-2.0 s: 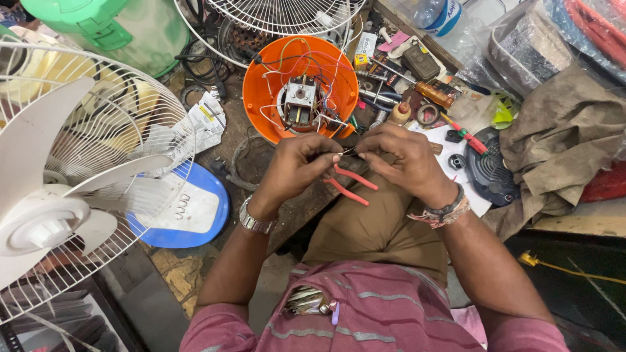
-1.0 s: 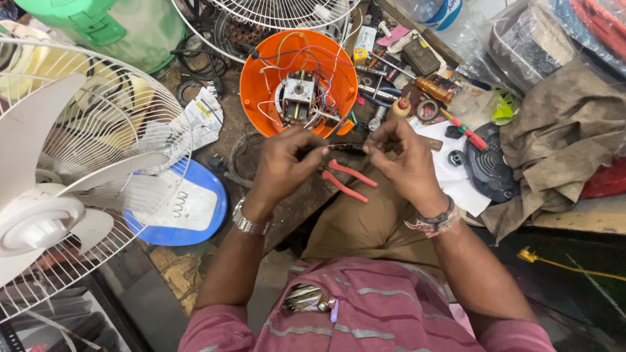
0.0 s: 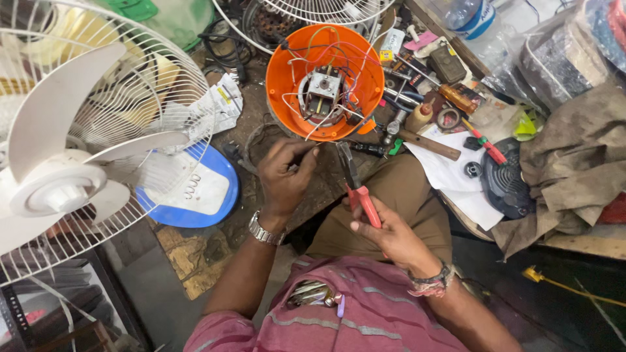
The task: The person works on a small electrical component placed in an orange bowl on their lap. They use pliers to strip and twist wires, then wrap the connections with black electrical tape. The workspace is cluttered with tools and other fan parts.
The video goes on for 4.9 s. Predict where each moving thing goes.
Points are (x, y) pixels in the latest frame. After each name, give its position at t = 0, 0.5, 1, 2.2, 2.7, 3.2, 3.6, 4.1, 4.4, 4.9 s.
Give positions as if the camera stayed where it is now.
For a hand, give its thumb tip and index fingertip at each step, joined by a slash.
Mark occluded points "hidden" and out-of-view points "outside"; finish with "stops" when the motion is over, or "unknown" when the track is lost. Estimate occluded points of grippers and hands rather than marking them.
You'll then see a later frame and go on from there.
red-handled pliers: (356, 190) (352, 173) (345, 184) (353, 181) (363, 179) stops
thin white wire: (323, 145) (322, 152) (315, 144) (322, 140) (345, 148) (354, 153) (354, 151) stops
left hand: (314, 150)/(311, 145) (317, 158)/(314, 152) (310, 149)/(307, 144) (314, 148)/(312, 142) (337, 154)/(337, 147) (350, 159)/(352, 148) (348, 150)/(350, 143) (351, 149)/(353, 141) stops
right hand: (352, 227)/(355, 216) (347, 203)/(350, 201) (345, 216)/(341, 193) (356, 210)/(362, 179) (361, 160)/(365, 141) (360, 152)/(366, 144) (371, 157)/(367, 141) (369, 155)/(370, 145) (367, 155)/(368, 146) (367, 152)/(372, 141)

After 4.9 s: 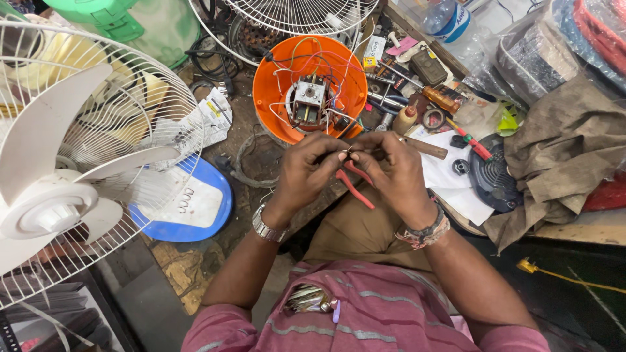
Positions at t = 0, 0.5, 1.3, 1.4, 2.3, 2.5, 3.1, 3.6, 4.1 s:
thin white wire: (347, 152) (347, 154) (344, 148) (344, 146) (336, 142) (338, 142) (331, 136) (328, 151) (313, 158)
left hand: (340, 155)/(345, 148) (342, 155)/(346, 151) (335, 152)/(343, 142) (338, 153)/(344, 145) (324, 145)/(329, 145) (329, 145)/(332, 146) (329, 144)/(330, 146) (322, 153)/(324, 157) (264, 147)/(274, 139)
right hand: (357, 154)/(361, 143) (354, 153)/(357, 146) (353, 148)/(356, 138) (354, 148)/(355, 139) (342, 150)/(350, 133) (343, 149)/(349, 133) (344, 157)/(340, 139) (364, 161)/(367, 137) (382, 169)/(384, 157)

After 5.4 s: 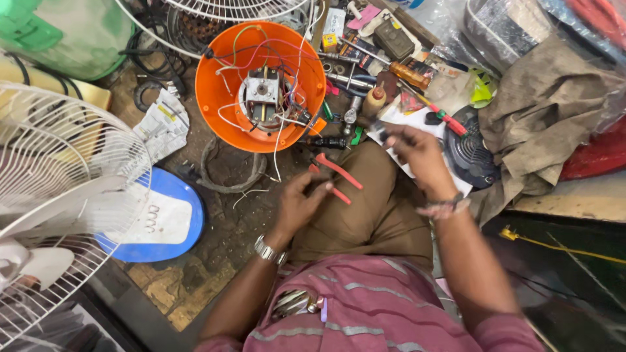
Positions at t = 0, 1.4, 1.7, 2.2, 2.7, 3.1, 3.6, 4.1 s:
roll of black electrical tape: (381, 134) (270, 189) (273, 199) (273, 200) (273, 201) (263, 209) (261, 201) (264, 208)
left hand: (330, 185)/(328, 179) (301, 189)/(287, 173) (298, 193)/(291, 187) (314, 219)/(306, 210) (298, 189)/(299, 186) (295, 197)/(294, 185) (288, 187)/(287, 188) (291, 193)/(285, 186)
right hand: (390, 143)/(387, 136) (345, 176)/(344, 174) (342, 174)/(340, 171) (317, 217)/(305, 190) (337, 176)/(319, 167) (337, 172)/(336, 169) (344, 166)/(336, 168) (343, 169)/(340, 168)

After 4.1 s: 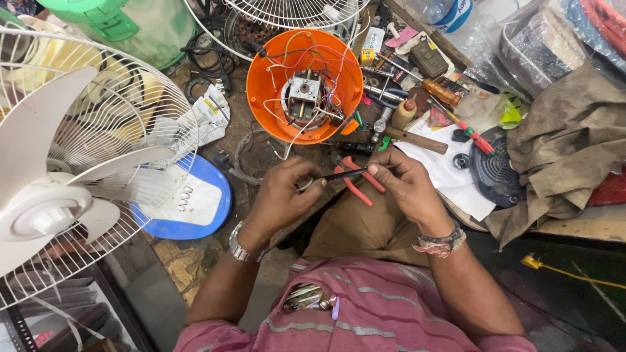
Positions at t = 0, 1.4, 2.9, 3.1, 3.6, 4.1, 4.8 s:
roll of black electrical tape: (304, 184) (319, 182) (321, 195) (319, 194) (323, 190) (328, 184) (320, 184)
left hand: (321, 184)/(316, 178) (335, 183)/(339, 181) (331, 192)/(331, 193) (331, 192)/(330, 194) (335, 203)/(333, 174) (339, 200)/(337, 163) (340, 188)/(335, 162)
right hand: (372, 169)/(369, 169) (355, 167)/(353, 162) (377, 161)/(377, 153) (372, 157)/(387, 155) (374, 162)/(368, 127) (349, 180)/(348, 165) (355, 173)/(355, 168)

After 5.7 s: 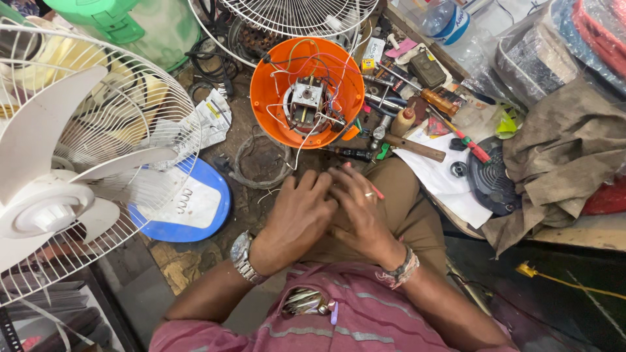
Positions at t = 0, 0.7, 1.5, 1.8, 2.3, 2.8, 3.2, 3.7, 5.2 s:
thin white wire: (297, 158) (297, 158) (306, 151) (351, 162) (370, 161) (378, 158) (376, 158) (372, 157) (377, 153)
strip of black tape: hidden hidden (364, 147) (375, 140) (407, 142) (399, 155) (392, 138) (386, 138) (383, 152)
left hand: (327, 216)/(326, 209) (317, 213)/(309, 210) (311, 173)/(315, 158) (335, 173)/(346, 164) (358, 162)/(359, 155) (366, 161)/(367, 152) (370, 157)/(371, 150) stops
right hand: (332, 228)/(330, 187) (388, 240)/(373, 253) (351, 192)/(366, 147) (365, 175)/(375, 130) (387, 163)/(409, 133) (397, 175)/(396, 148) (389, 154)/(399, 117) (380, 155)/(400, 114) (382, 166)/(384, 142)

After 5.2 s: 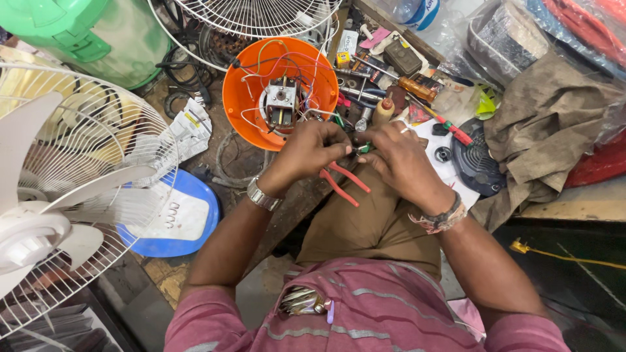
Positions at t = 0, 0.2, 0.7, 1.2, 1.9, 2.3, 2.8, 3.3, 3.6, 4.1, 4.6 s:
right hand: (362, 162)/(360, 137) (356, 150)/(353, 138) (366, 134)/(358, 144) (361, 158)/(360, 148) (367, 155)/(363, 146) (377, 138)/(385, 126) (372, 158)/(362, 144) (366, 152)/(363, 139) (364, 148)/(360, 138) (367, 140)/(366, 130) (365, 151)/(363, 145)

